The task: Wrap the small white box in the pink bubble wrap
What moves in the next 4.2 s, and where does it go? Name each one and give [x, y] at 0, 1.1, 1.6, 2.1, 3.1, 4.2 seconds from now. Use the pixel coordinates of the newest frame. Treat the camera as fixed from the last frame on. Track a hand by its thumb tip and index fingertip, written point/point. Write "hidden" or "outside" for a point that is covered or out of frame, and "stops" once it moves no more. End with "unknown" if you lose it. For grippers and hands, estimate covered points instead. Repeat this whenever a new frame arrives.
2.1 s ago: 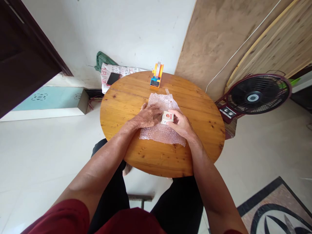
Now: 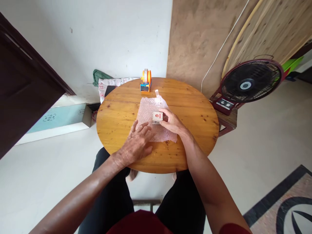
pink bubble wrap sheet: [156, 121] [158, 114] [157, 115] [157, 115] [152, 114] [154, 112]
left hand: [150, 144]/[156, 134] [157, 116]/[155, 116] [157, 118]/[155, 119] [157, 118]/[155, 118] [151, 120]/[143, 119] unknown
right hand: [161, 122]/[157, 111] [163, 114]/[163, 116] [164, 115]/[165, 115] [166, 115]/[161, 116] [158, 119]/[157, 121] [158, 119]/[157, 121]

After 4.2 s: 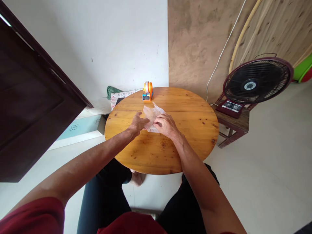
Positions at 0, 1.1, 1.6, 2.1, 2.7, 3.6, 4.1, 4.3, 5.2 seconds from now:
right hand: [155, 123]/[154, 125] [155, 124]/[154, 125] [155, 123]/[154, 126] [160, 122]/[156, 125] [162, 121]/[157, 119] [164, 122]/[165, 123] [163, 120]/[165, 115] [161, 119]/[164, 112] [160, 125]/[157, 114]

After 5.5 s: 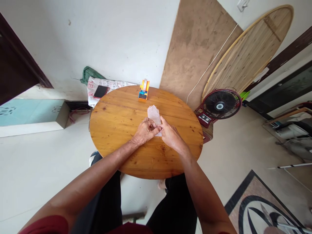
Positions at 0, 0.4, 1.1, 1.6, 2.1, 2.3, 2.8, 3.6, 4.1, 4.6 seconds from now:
left hand: [160, 128]/[155, 130] [162, 127]/[156, 129] [158, 129]/[156, 130] [159, 128]/[157, 128] [159, 128]/[160, 127] [159, 128]/[160, 127] [159, 128]/[160, 127] [158, 128]/[158, 126] [157, 128]/[155, 122] unknown
right hand: [162, 132]/[159, 116] [166, 127]/[158, 115] [162, 116]/[162, 117] [158, 121]/[158, 122] [158, 119]/[157, 119] [159, 117]/[160, 114] [154, 115]/[156, 116] [156, 113]/[156, 111] [159, 117]/[158, 113] [158, 124]/[159, 124]

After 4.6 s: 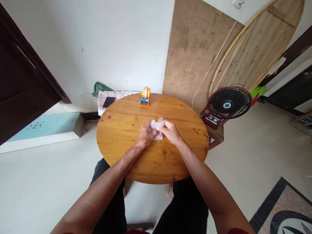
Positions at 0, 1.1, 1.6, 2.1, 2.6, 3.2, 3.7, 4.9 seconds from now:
pink bubble wrap sheet: [157, 129] [156, 136] [157, 133] [155, 126] [156, 125] [157, 127] [156, 127] [153, 131]
right hand: [157, 128]/[159, 128] [164, 143]/[157, 134] [161, 139]/[157, 128] [158, 126]/[156, 123] [159, 124]/[158, 121] [160, 124]/[159, 123] [160, 124]/[159, 120] [157, 132]/[154, 129]

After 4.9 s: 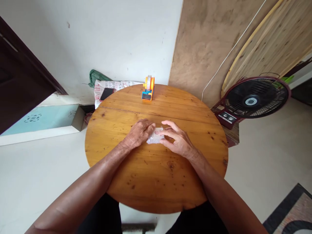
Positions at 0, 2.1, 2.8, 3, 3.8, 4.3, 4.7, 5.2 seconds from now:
left hand: [155, 125]/[153, 131] outside unknown
right hand: [162, 139]/[158, 135] [186, 118]/[181, 122] [179, 123]/[179, 123] [177, 124]/[178, 123] [160, 121]/[159, 116] [160, 119]/[159, 121] [162, 127]/[160, 131] [163, 137]/[162, 142]

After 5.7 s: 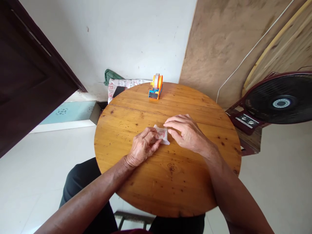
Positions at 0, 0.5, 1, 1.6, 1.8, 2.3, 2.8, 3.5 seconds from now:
left hand: [160, 140]/[158, 139] [160, 140]/[158, 136] [160, 140]/[162, 135] [159, 139]/[149, 115] [159, 141]/[155, 119] [162, 139]/[158, 120] stops
right hand: [171, 128]/[164, 129] [165, 138]/[159, 137] [173, 132]/[164, 137] [163, 145]/[159, 120] [163, 143]/[158, 121] [164, 140]/[160, 122] [165, 136]/[160, 122] [165, 137]/[160, 134]

